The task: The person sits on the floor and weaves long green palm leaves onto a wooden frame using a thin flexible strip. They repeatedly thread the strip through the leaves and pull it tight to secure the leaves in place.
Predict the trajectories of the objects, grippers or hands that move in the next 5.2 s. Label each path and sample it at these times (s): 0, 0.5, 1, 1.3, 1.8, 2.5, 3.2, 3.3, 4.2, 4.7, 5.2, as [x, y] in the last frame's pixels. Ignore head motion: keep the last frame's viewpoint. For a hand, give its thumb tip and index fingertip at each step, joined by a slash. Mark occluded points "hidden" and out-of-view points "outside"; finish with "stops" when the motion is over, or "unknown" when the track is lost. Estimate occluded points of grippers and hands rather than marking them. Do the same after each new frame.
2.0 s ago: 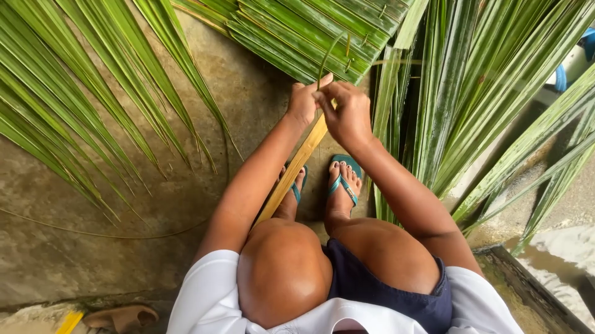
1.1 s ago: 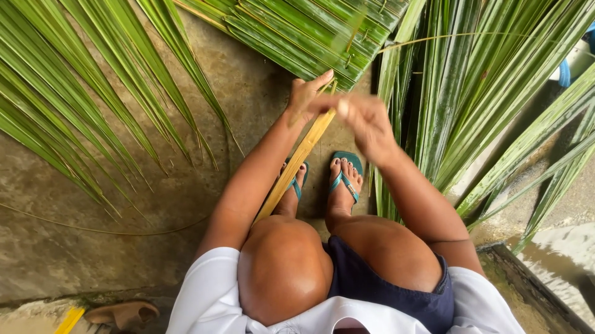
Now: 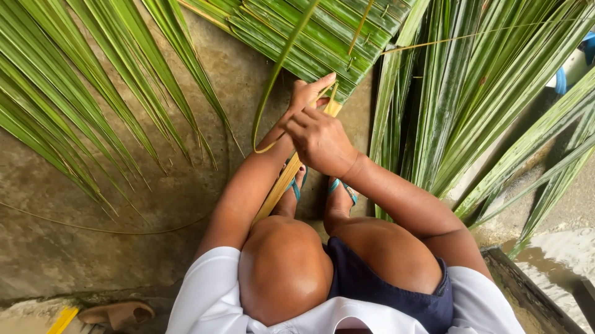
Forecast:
long thin flexible binding strip: [260, 111] [307, 224] [173, 190] [215, 170] [162, 195] [188, 229] [168, 158] [168, 158] [177, 165] [165, 166] [318, 127]
bunch of long green palm leaves: [385, 97] [385, 97] [385, 97] [385, 97] [385, 97] [385, 97] [399, 129] [428, 110] [463, 148] stops
left hand: [338, 75]/[321, 84] [337, 74]/[325, 76] [337, 77]/[331, 93] [336, 74]/[322, 82] [340, 73]/[331, 91] [331, 82]/[326, 92] [334, 78]/[326, 78] [333, 77]/[326, 77] [328, 84]/[321, 96] [331, 83]/[319, 84] [331, 84]/[315, 79]
right hand: [287, 130]/[292, 136] [266, 246]/[267, 244] [298, 116]/[302, 114] [263, 208]/[274, 213] [299, 110]/[307, 108] [299, 121]/[295, 109] [391, 166]/[403, 161] [422, 152]/[433, 150] [292, 128]/[296, 123] [283, 172]/[280, 168] [372, 125]/[366, 127]

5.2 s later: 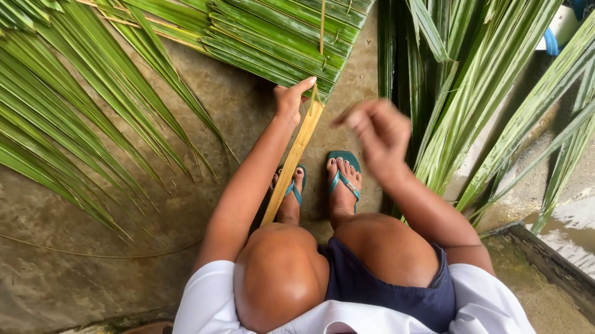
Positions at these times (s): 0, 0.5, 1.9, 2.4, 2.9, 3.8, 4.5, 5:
woven palm leaf panel on a wooden slat: [286, 42] [287, 34] [297, 22] stops
long thin flexible binding strip: [297, 127] [436, 68] [398, 36] stops
long green palm leaf: hidden hidden [521, 54] [531, 102] [551, 107] [367, 141] [344, 138] [324, 104]
long green palm leaf: hidden hidden hidden hidden hidden hidden [479, 111] [494, 117]
left hand: [316, 82]/[300, 79] [311, 79]/[292, 87] [291, 100]/[287, 74] [333, 108]/[342, 101] [392, 142]/[401, 135] [365, 140]/[370, 104] [360, 151]/[357, 151] [335, 99]/[332, 103]
right hand: [347, 117]/[343, 120] [490, 66]/[496, 61] [499, 89]/[505, 99] [528, 113]/[535, 117] [552, 123]/[568, 124] [488, 98]/[493, 92] [488, 133]/[489, 121] [503, 138]/[508, 134]

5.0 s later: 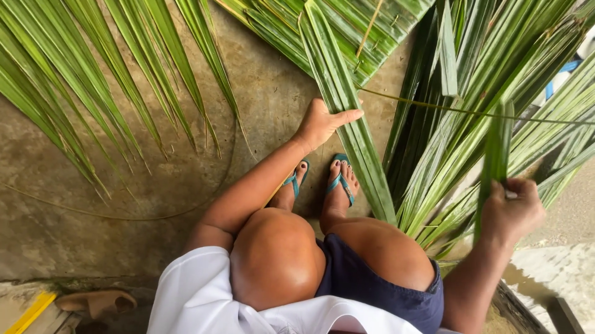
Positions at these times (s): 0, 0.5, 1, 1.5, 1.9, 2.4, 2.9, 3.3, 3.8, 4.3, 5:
woven palm leaf panel on a wooden slat: [349, 28] [349, 28] [349, 28] [349, 28] [349, 28] [349, 28] [349, 28] [349, 28] [349, 28] [349, 28] [327, 52]
long green palm leaf: [349, 116] [332, 113] [323, 108] [324, 107] [322, 110] [318, 112] [312, 119] [322, 112] [315, 108] [320, 110] [325, 114]
long green palm leaf: [496, 167] [419, 117] [335, 95] [336, 94] [333, 94] [326, 100] [321, 111] [330, 104] [324, 100] [328, 102] [333, 106]
left hand: [360, 113]/[356, 117] [341, 110]/[299, 116] [337, 108]/[331, 105] [337, 108]/[316, 123] [342, 108]/[327, 115] [335, 112]/[322, 115] [299, 100]/[288, 99] [307, 93]/[298, 95] [303, 83]/[279, 94] [318, 97]/[310, 98] [322, 105]/[312, 99]
right hand: [499, 188]/[505, 185] [423, 153]/[434, 146] [330, 98]/[342, 95] [333, 97]/[345, 95] [331, 96]/[344, 92] [329, 104]/[342, 93] [331, 127]/[338, 129] [341, 117]/[347, 118] [331, 111]/[352, 118] [334, 112]/[341, 113] [336, 112]/[348, 111]

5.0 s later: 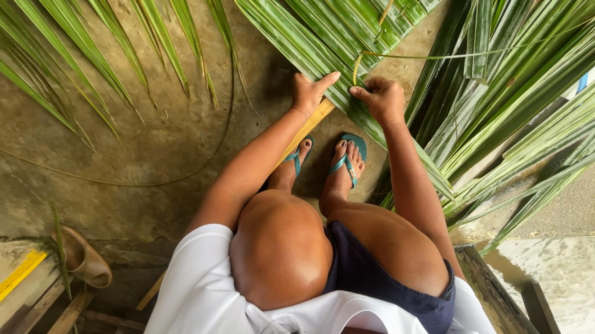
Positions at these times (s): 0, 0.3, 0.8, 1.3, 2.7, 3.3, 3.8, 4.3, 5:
woven palm leaf panel on a wooden slat: [351, 20] [365, 29] [334, 26] [350, 29] [318, 78] [367, 53] [379, 34] [385, 33] [458, 30]
long green palm leaf: [337, 91] [343, 95] [341, 99] [341, 98] [303, 65] [296, 65] [291, 53] [291, 56] [296, 50]
long green palm leaf: [347, 83] [353, 89] [351, 91] [352, 91] [315, 57] [309, 56] [304, 44] [304, 47] [308, 42]
left hand: [335, 81]/[324, 73] [337, 85]/[325, 81] [336, 84]/[324, 77] [337, 80]/[325, 75] [325, 87]/[338, 87] [353, 89]/[338, 89] [347, 81]/[333, 91] [345, 82]/[332, 87] [350, 78]/[336, 91]
right hand: [350, 90]/[363, 90] [357, 114]/[366, 98] [351, 115]/[366, 99] [350, 114]/[366, 97] [352, 85]/[356, 83] [350, 85]/[354, 83] [356, 81]/[358, 81] [368, 83]/[360, 83] [340, 108]/[342, 102]

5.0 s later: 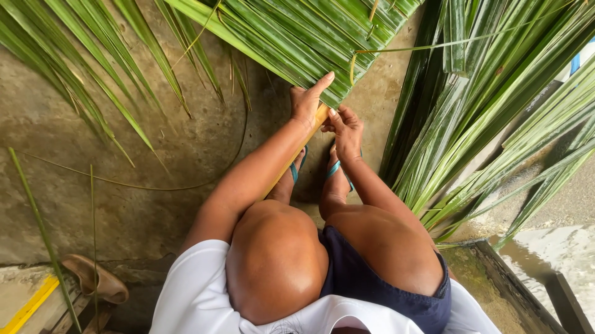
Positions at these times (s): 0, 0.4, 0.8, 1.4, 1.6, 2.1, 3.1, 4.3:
woven palm leaf panel on a wooden slat: [330, 23] [330, 23] [333, 20] [334, 18] [331, 19] [330, 22] outside outside
long green palm leaf: [279, 58] [281, 54] [287, 48] [287, 46] [285, 50] [285, 50] [278, 45] [277, 48]
long green palm leaf: [290, 48] [292, 45] [298, 39] [298, 37] [296, 41] [295, 40] [291, 34] [289, 35]
left hand: [335, 80]/[323, 93] [339, 76]/[329, 82] [343, 59]/[313, 85] [344, 59]/[314, 83] [341, 62]/[309, 84] [341, 59]/[314, 86] [335, 67]/[325, 74] [335, 73]/[322, 71]
right hand: [331, 110]/[332, 103] [336, 106]/[341, 99] [342, 99]/[345, 100] [342, 97]/[340, 98] [372, 51]/[373, 59] [360, 61]/[364, 61] [351, 86]/[344, 90] [357, 62]/[359, 73]

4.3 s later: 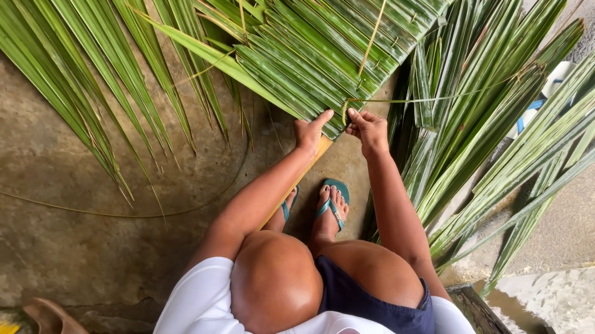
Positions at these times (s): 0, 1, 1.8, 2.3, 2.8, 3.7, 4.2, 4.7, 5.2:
woven palm leaf panel on a wooden slat: [335, 51] [334, 55] [336, 54] [332, 55] [331, 57] [330, 60] [328, 62] stops
long thin flexible binding strip: [451, 96] [451, 96] [451, 96] [451, 96] [451, 96] [442, 91] [448, 79] [453, 100] [447, 128]
left hand: [331, 118]/[319, 116] [320, 113]/[314, 125] [335, 113]/[325, 119] [335, 113]/[325, 116] [335, 113]/[323, 113] [332, 117]/[321, 114] [334, 107]/[307, 123] [336, 107]/[321, 115] [335, 108]/[318, 116]
right hand: [349, 109]/[351, 118] [336, 112]/[341, 110] [335, 112]/[342, 111] [377, 115]/[381, 104] [354, 101]/[358, 102] [375, 95]/[374, 82] [400, 50]/[399, 54] [360, 111]/[366, 112] [349, 104]/[352, 108]

